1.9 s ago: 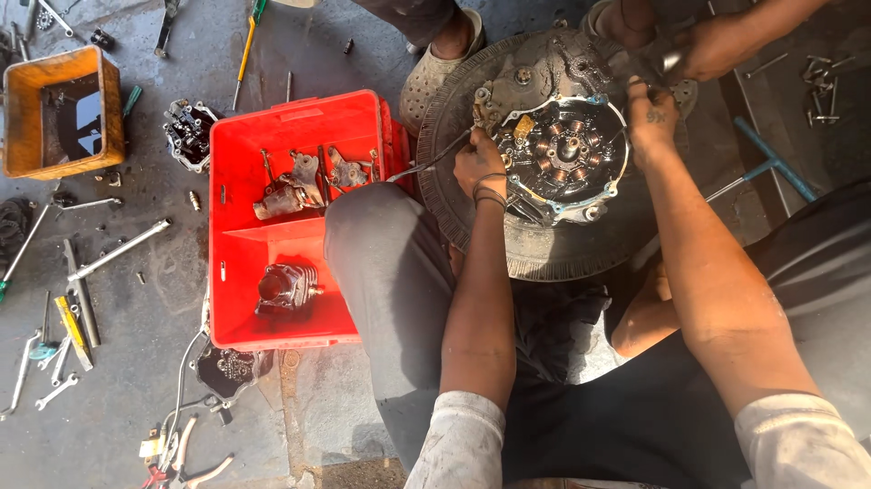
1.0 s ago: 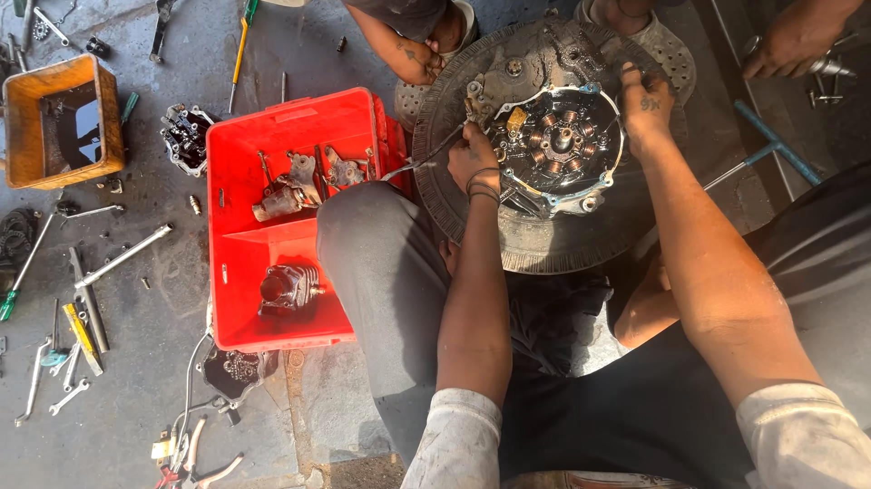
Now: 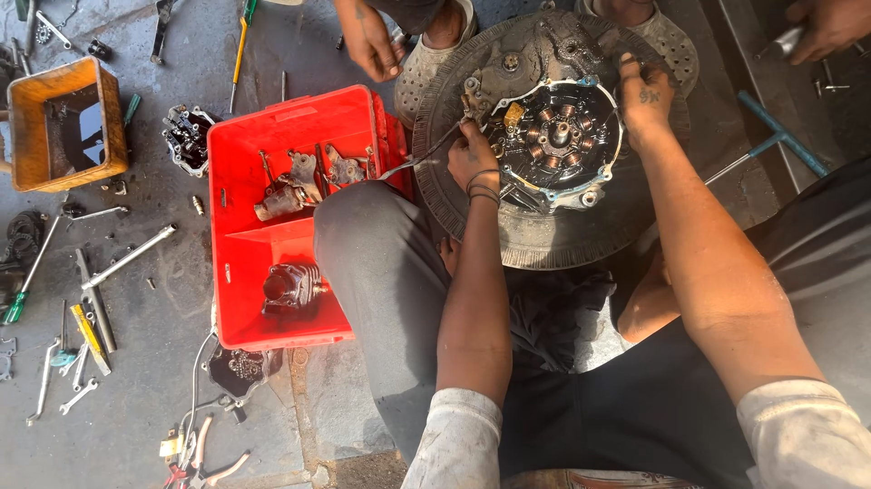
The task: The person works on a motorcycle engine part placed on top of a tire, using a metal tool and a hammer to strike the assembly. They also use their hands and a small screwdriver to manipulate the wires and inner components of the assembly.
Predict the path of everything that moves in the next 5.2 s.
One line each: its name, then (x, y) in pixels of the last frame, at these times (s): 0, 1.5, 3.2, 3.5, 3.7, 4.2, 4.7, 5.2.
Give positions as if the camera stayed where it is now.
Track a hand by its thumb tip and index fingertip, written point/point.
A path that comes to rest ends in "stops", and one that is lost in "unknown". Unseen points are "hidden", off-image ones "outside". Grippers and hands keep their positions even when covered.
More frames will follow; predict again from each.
motorcycle engine crankcase with copper stator: (551, 114) (549, 121) (557, 198) (544, 202) (546, 195) (546, 160) (550, 142) (545, 141)
left hand: (466, 119)/(481, 142) (466, 126)/(490, 145) (477, 163)/(488, 186) (466, 177)/(476, 202) (466, 178)/(478, 200) (464, 156)/(477, 174) (465, 141)/(482, 162) (462, 141)/(477, 162)

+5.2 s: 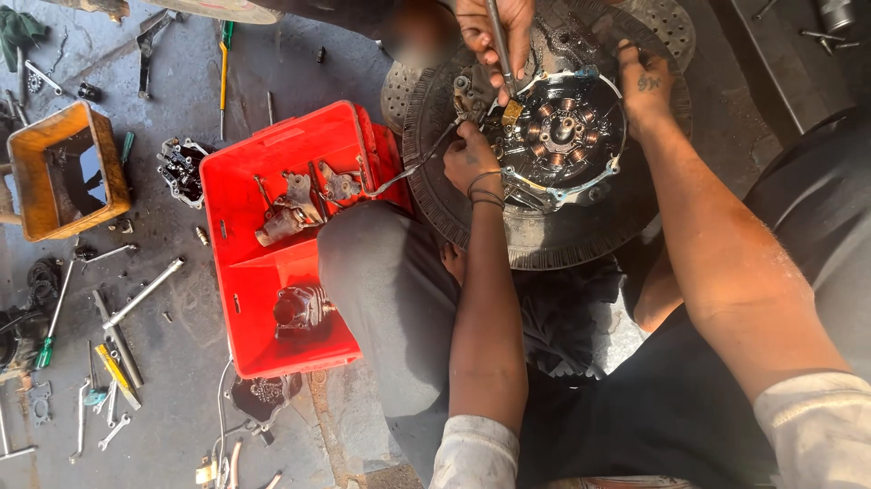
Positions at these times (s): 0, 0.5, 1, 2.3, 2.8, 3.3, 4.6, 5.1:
motorcycle engine crankcase with copper stator: (550, 113) (548, 118) (522, 122) (536, 115) (537, 114) stops
left hand: (462, 123)/(481, 144) (460, 128)/(482, 150) (445, 132)/(468, 145) (448, 123)/(466, 142) (451, 124)/(470, 147) stops
right hand: (626, 43)/(639, 52) (620, 47)/(626, 59) (601, 45)/(608, 62) (612, 42)/(627, 51) (612, 43)/(628, 52) (614, 43)/(631, 52) (627, 44)/(639, 53) (621, 42)/(640, 50)

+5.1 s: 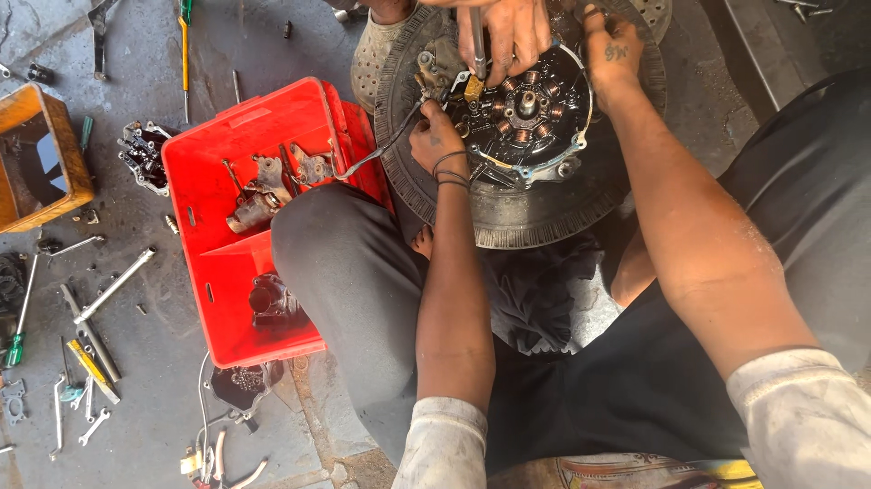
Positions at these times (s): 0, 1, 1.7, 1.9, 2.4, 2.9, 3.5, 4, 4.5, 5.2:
left hand: (425, 101)/(446, 125) (428, 100)/(449, 124) (423, 103)/(440, 118) (417, 101)/(429, 116) (422, 100)/(439, 117) (419, 99)/(435, 116) (420, 108)/(435, 121) stops
right hand: (591, 10)/(611, 18) (597, 10)/(609, 15) (591, 10)/(609, 15) (586, 3)/(604, 14) outside/(602, 9) outside/(600, 4) outside/(591, 11) outside/(594, 11) (576, 1)/(593, 11) (576, 2)/(588, 16)

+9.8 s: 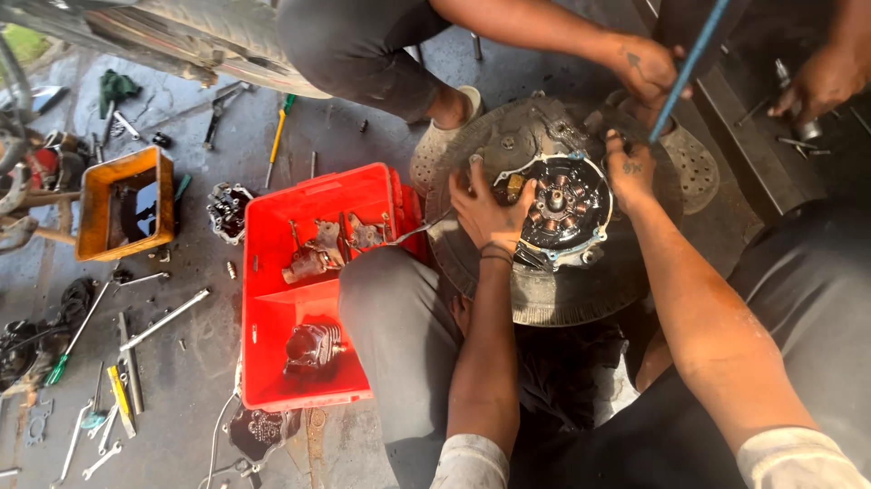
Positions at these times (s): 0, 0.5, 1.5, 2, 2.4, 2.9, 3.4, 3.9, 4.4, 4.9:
motorcycle engine crankcase with copper stator: (548, 189) (556, 199) (546, 198) (547, 199) (544, 201) (551, 203) (552, 201) (556, 201) (570, 199) (571, 201)
left hand: (530, 183)/(474, 164) (504, 183)/(494, 182) (444, 192)/(467, 192) (452, 198)/(472, 194) (449, 194)/(466, 200) (486, 184)/(477, 184) (471, 187)/(467, 193) (472, 184)/(477, 196) (487, 174)/(492, 186) (483, 176)/(488, 184)
right hand: (612, 133)/(619, 141) (619, 152)/(624, 156) (603, 159)/(605, 151) (605, 160)/(610, 149) (605, 160)/(608, 155) (610, 159)/(618, 157) (618, 157)/(625, 152) (631, 150)/(629, 158) (645, 152)/(650, 160) (648, 154)/(658, 163)

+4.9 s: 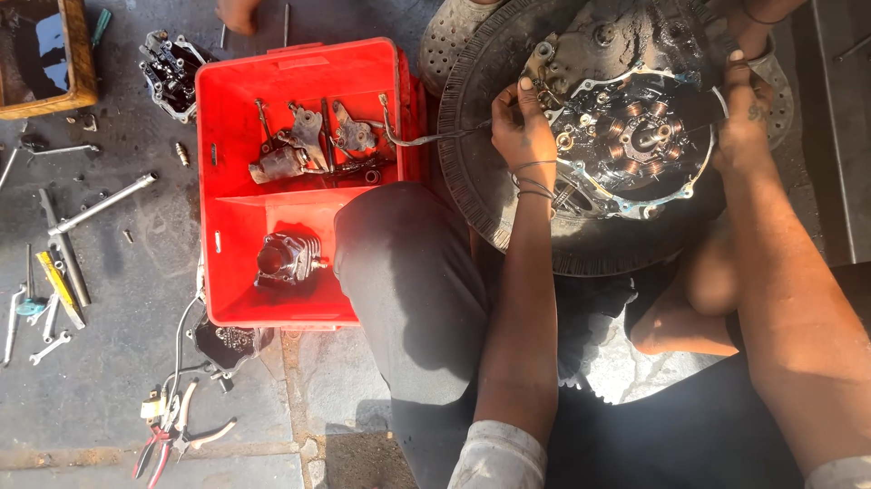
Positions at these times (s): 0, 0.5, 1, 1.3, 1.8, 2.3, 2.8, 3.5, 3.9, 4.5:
left hand: (526, 78)/(525, 88) (523, 86)/(518, 85) (524, 88)/(530, 96) (522, 88)/(537, 100) (513, 86)/(528, 90) (507, 87)/(524, 96) (513, 86)/(529, 96) stops
right hand: (743, 57)/(743, 68) (743, 56)/(739, 66) (743, 56)/(739, 64) (745, 51)/(729, 57) (731, 58)/(723, 50) (719, 63)/(713, 56) (742, 50)/(730, 50) (736, 51)/(718, 54) (738, 57)/(731, 59) (739, 61)/(737, 69)

